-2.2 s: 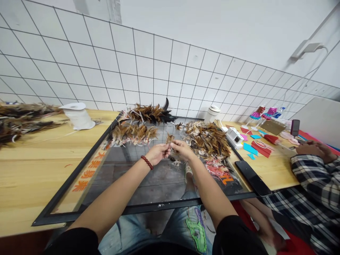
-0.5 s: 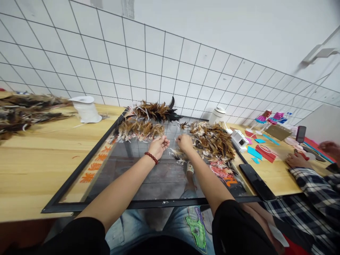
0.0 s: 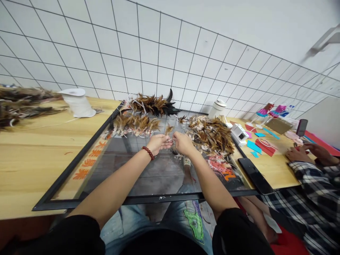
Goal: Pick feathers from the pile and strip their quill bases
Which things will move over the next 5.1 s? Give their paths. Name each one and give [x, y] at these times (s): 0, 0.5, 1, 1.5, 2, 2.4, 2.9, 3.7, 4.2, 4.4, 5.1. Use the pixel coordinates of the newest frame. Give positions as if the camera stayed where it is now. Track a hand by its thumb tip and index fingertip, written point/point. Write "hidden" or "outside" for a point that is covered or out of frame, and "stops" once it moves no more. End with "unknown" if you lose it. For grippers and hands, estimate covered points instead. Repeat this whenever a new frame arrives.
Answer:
small bunch of brown feathers: [168, 131] [168, 131] [163, 128] [164, 129] [168, 131] [174, 136] [166, 129] [173, 134] [168, 130] [166, 129] [159, 127]
left hand: [170, 137]/[170, 139] [171, 138]/[170, 140] [167, 134]/[168, 135] [168, 135]/[168, 135] [170, 136]/[171, 138] [172, 140]/[172, 142] [169, 134]/[168, 137] [175, 142]/[175, 143] [173, 137]/[173, 138] [170, 134]/[170, 135] [165, 131]/[166, 133]

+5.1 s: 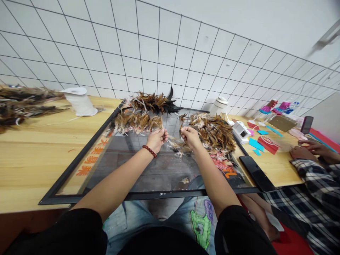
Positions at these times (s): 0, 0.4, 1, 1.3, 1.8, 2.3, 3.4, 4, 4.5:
small bunch of brown feathers: [159, 125] [168, 128] [168, 128] [173, 131] [157, 124] [161, 125] [167, 129] stops
left hand: [166, 129]/[166, 131] [171, 134]/[172, 136] [171, 134]/[172, 136] [175, 137]/[173, 140] [163, 128]/[164, 130] [166, 131]/[167, 133] [170, 133]/[167, 137] stops
right hand: [180, 128]/[181, 132] [179, 127]/[181, 130] [174, 131]/[177, 135] [176, 130]/[178, 132] [179, 136]/[175, 134] [178, 134]/[177, 134] [172, 139]/[171, 141] [174, 136]/[172, 137] [173, 137]/[171, 138]

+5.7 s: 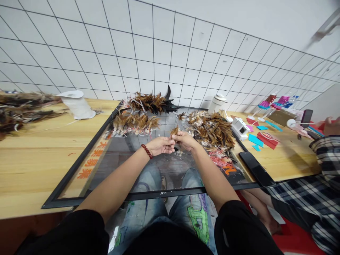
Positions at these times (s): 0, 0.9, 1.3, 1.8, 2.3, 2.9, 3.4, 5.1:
small bunch of brown feathers: [174, 132] [165, 127] [161, 127] [163, 127] [167, 128] [176, 132] [164, 129] hidden
left hand: [175, 142]/[175, 143] [170, 133]/[170, 134] [166, 131]/[166, 132] [170, 132]/[168, 133] [169, 133]/[169, 134] [175, 139]/[175, 142] [169, 134]/[169, 135] unknown
right hand: [171, 136]/[173, 139] [169, 139]/[171, 128] [171, 136]/[172, 139] [171, 134]/[171, 137] [170, 138]/[173, 133] [172, 134]/[174, 139] [167, 140]/[170, 127] [130, 163]/[132, 169]

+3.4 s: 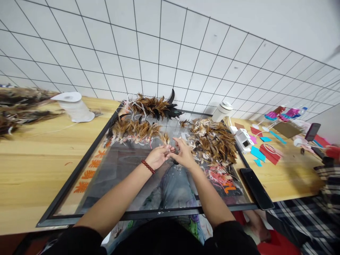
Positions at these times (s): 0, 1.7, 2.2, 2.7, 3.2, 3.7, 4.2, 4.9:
small bunch of brown feathers: [165, 140] hidden [150, 96] [176, 125] [176, 127] [174, 126] [176, 129] [168, 124]
right hand: [168, 153]/[172, 138] [128, 184]/[131, 190] [179, 139]/[177, 141] [178, 128]/[179, 130] [178, 130]/[178, 132] [179, 128]/[180, 131] [179, 130]/[179, 131] [185, 136]/[185, 138]

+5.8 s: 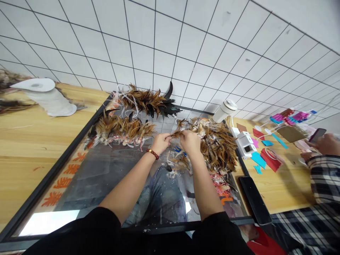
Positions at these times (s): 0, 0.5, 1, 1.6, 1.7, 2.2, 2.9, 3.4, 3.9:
small bunch of brown feathers: [176, 135] [164, 125] [163, 125] [167, 126] [168, 128] [175, 132] [165, 127] stops
left hand: [171, 138]/[172, 140] [169, 129]/[167, 132] [168, 128]/[166, 131] [171, 130]/[169, 133] [172, 132]/[171, 134] [176, 137]/[174, 140] [170, 131]/[169, 133] stops
right hand: [183, 136]/[181, 136] [179, 142]/[179, 143] [178, 135]/[176, 130] [180, 136]/[176, 135] [179, 136]/[176, 136] [177, 134]/[176, 135] [179, 133]/[180, 135] [175, 131]/[175, 133] [170, 133]/[173, 131]

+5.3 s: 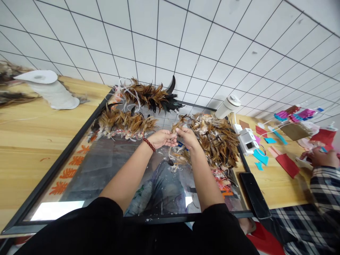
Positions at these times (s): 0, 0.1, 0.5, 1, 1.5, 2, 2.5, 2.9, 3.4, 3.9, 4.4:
small bunch of brown feathers: [177, 128] [177, 130] [167, 125] [161, 121] [166, 122] [171, 125] [177, 130] [181, 136] [180, 130] [170, 123] [172, 122]
left hand: [177, 136]/[175, 138] [178, 137]/[178, 139] [174, 130]/[174, 130] [166, 123]/[167, 126] [171, 126]/[172, 129] [176, 130]/[176, 132] [180, 139]/[177, 140] [178, 145]/[176, 146] [179, 137]/[179, 138] [174, 129]/[175, 130] [175, 131]/[176, 129]
right hand: [175, 129]/[176, 133] [175, 129]/[177, 134] [172, 133]/[176, 122] [187, 137]/[186, 136] [184, 127]/[185, 130] [176, 129]/[175, 130] [178, 134]/[177, 136] [178, 141]/[179, 141] [175, 131]/[179, 134] [174, 133]/[178, 120] [174, 130]/[177, 124]

